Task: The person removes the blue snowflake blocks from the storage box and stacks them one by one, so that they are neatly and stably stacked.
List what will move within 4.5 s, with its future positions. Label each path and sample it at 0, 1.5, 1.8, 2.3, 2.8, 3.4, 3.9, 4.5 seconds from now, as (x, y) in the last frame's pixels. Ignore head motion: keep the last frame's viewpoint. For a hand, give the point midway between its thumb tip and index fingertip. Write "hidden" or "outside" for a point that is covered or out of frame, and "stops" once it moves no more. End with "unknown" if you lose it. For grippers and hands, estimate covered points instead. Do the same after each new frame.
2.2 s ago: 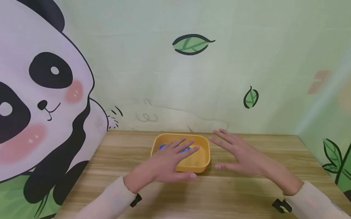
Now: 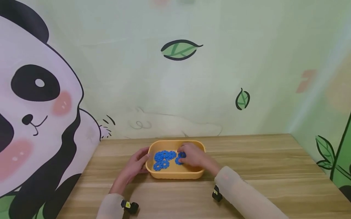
blue snowflake block: (182, 155) (182, 158) (182, 158) (182, 164) (183, 165) (182, 163) (183, 162) (184, 160)
right hand: (176, 153) (178, 155) (177, 155) (175, 154) (178, 157) (178, 161) (178, 160) (178, 158)

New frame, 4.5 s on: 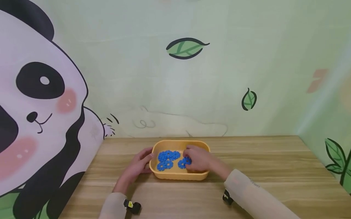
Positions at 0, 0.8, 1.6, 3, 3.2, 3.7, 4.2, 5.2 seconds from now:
blue snowflake block: (188, 161) (187, 159) (189, 148) (225, 159) (225, 159) (225, 159) (225, 159) hidden
right hand: (182, 158) (182, 157) (184, 147) (217, 156) (217, 156) (216, 156) (216, 156) (195, 148)

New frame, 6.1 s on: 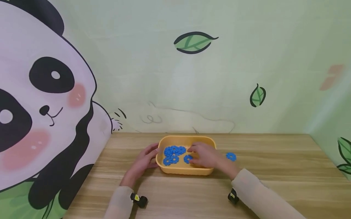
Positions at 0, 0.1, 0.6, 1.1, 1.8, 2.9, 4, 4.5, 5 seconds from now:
blue snowflake block: (188, 159) (188, 159) (188, 159) (189, 160) (190, 162) (192, 160) (191, 154) (193, 148) (216, 142)
right hand: (186, 153) (186, 154) (186, 156) (186, 157) (187, 159) (189, 157) (187, 151) (190, 146) (210, 140)

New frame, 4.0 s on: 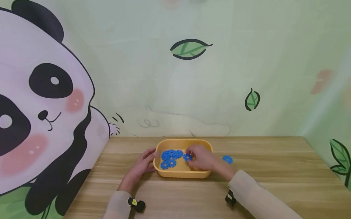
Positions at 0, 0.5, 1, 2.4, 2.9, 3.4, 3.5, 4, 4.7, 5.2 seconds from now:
blue snowflake block: (188, 157) (190, 151) (213, 144) (228, 159) stops
right hand: (184, 154) (187, 149) (207, 143) (220, 155) (220, 156) (220, 147) (218, 143) (186, 150) (175, 151) (176, 154)

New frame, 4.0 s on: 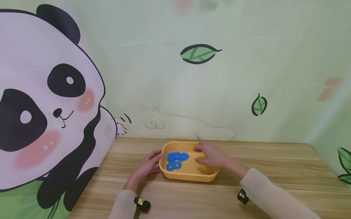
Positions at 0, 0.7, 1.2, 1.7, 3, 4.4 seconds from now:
blue snowflake block: (185, 156) (185, 157) (186, 158) (186, 158) (199, 154) (226, 156)
right hand: (191, 152) (181, 153) (181, 155) (181, 156) (193, 151) (217, 152)

